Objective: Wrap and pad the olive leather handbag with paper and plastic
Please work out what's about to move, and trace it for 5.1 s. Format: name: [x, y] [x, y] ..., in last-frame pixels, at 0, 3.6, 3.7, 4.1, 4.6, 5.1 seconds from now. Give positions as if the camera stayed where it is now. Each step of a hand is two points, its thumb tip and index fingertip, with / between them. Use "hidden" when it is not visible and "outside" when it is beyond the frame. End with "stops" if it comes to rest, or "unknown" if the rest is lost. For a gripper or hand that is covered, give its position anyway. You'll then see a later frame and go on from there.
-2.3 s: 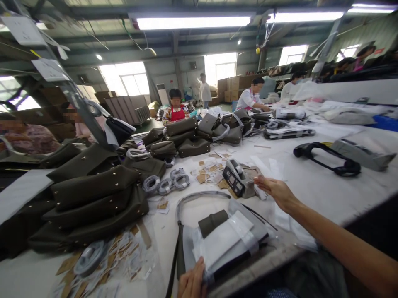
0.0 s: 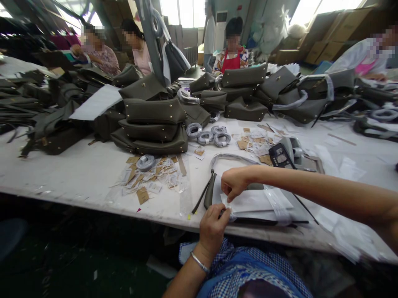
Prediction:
olive leather handbag wrapped in paper and plastic: [252, 201] [252, 202] [252, 201] [253, 201] [252, 203] [254, 209]
left hand: [227, 214]/[231, 209] [225, 206]/[216, 190] [223, 207]/[212, 190] [219, 210]/[215, 198] [221, 207]/[220, 200] [221, 202]/[220, 200]
right hand: [230, 202]/[232, 200] [307, 222]/[306, 209] [306, 223]/[306, 210] [296, 209]/[292, 199] [288, 203]/[286, 209] [295, 220]/[288, 225]

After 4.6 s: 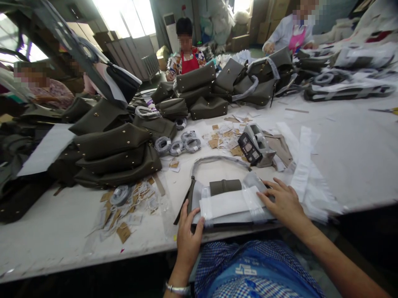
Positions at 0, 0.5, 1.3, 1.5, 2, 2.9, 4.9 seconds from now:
olive leather handbag wrapped in paper and plastic: [229, 203] [232, 209] [234, 211] [233, 214] [232, 213] [234, 215] [228, 195]
left hand: [200, 218]/[199, 211] [199, 214]/[200, 211] [201, 201]/[202, 205] [201, 199]/[202, 204] [202, 199]/[202, 203] [193, 197]/[188, 192] [211, 139]/[210, 139]
right hand: [259, 192]/[260, 197] [267, 207]/[265, 212] [269, 214]/[267, 223] [269, 223]/[271, 231] [265, 222]/[263, 215] [279, 226]/[280, 207] [265, 202]/[262, 207]

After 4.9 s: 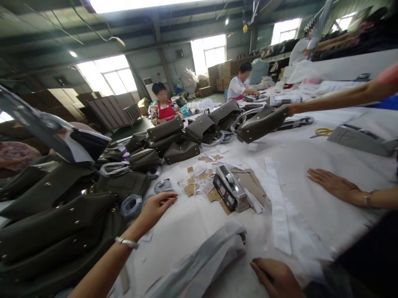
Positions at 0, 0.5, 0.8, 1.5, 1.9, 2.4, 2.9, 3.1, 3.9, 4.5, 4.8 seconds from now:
olive leather handbag wrapped in paper and plastic: [208, 269] [206, 272] [204, 274] [199, 281] stops
paper hang tag with string: hidden hidden [204, 186] [220, 194] [284, 197] [319, 268] outside outside outside outside outside
left hand: [175, 199]/[177, 196] [206, 198]/[207, 196] [205, 186]/[205, 187] [243, 154]/[244, 147] [324, 160]/[301, 152] unknown

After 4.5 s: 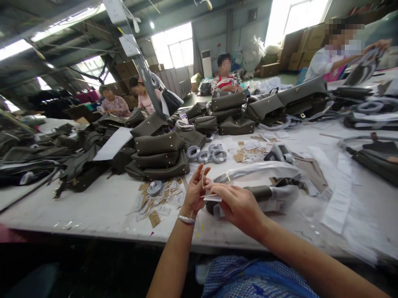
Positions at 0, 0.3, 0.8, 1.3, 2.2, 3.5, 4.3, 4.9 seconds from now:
olive leather handbag wrapped in paper and plastic: [255, 195] [255, 195] [255, 195] [258, 196] [255, 203] [267, 212] [281, 219] [280, 212]
coiled strap in plastic: [220, 156] [220, 156] [220, 156] [220, 156] [220, 156] [255, 175] [260, 177] [237, 176]
paper hang tag with string: [213, 198] [217, 181] [214, 195] [203, 215] [232, 245] hidden hidden hidden
left hand: [206, 178]/[203, 165] [207, 186]/[205, 166] [211, 195]/[203, 176] [199, 217]/[190, 208] [216, 216]/[225, 211] [276, 168]/[268, 165] [320, 193]/[310, 178] [283, 178]/[261, 160]
right hand: [217, 196]/[208, 193] [219, 186]/[216, 165] [227, 187]/[216, 172] [222, 183]/[214, 174] [281, 186]/[279, 180] [302, 172]/[301, 183] [302, 173]/[298, 177] [296, 206]/[288, 211]

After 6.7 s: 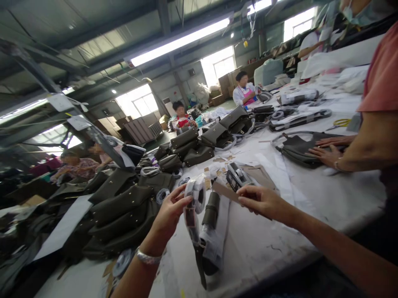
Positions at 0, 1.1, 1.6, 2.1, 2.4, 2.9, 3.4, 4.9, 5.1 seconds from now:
olive leather handbag wrapped in paper and plastic: [210, 223] hidden hidden [216, 226] [209, 238] [209, 242] [209, 242] [212, 217] [212, 217]
coiled strap in plastic: [195, 196] hidden hidden [206, 204] [205, 204] [202, 219] hidden [192, 223] [192, 222]
brown and white cardboard strip: [226, 192] hidden hidden [216, 206] [200, 204] [199, 203] [200, 211] stops
right hand: [240, 197]/[238, 198] [211, 203]/[210, 200] [210, 206]/[209, 200] [220, 193]/[210, 204] [211, 206]/[204, 202] [207, 204]/[207, 204] [200, 211]/[206, 213] [245, 173]/[245, 179] [250, 184]/[249, 186]

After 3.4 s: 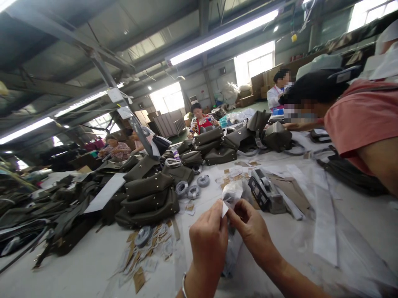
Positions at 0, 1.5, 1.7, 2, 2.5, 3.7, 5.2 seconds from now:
olive leather handbag wrapped in paper and plastic: [231, 240] [234, 218] [234, 218] [234, 219] [234, 217] [239, 212] [276, 191]
coiled strap in plastic: hidden [213, 218] [214, 217] [213, 218] [215, 220] [222, 225] [294, 203]
brown and white cardboard strip: [224, 209] [220, 208] [220, 208] [220, 207] [221, 207] [229, 212] [289, 187]
piece of clear tape: hidden hidden [277, 198] [282, 213] [231, 227] [234, 214] hidden
left hand: [220, 213]/[223, 201] [221, 215]/[213, 202] [221, 216]/[213, 203] [220, 215]/[212, 202] [224, 217]/[216, 202] [228, 222]/[221, 207] [255, 195]/[242, 181]
right hand: [225, 208]/[228, 212] [274, 183]/[272, 189] [279, 195]/[277, 198] [278, 208]/[282, 214] [231, 218]/[233, 227] [232, 216]/[229, 217] [286, 211]/[276, 201]

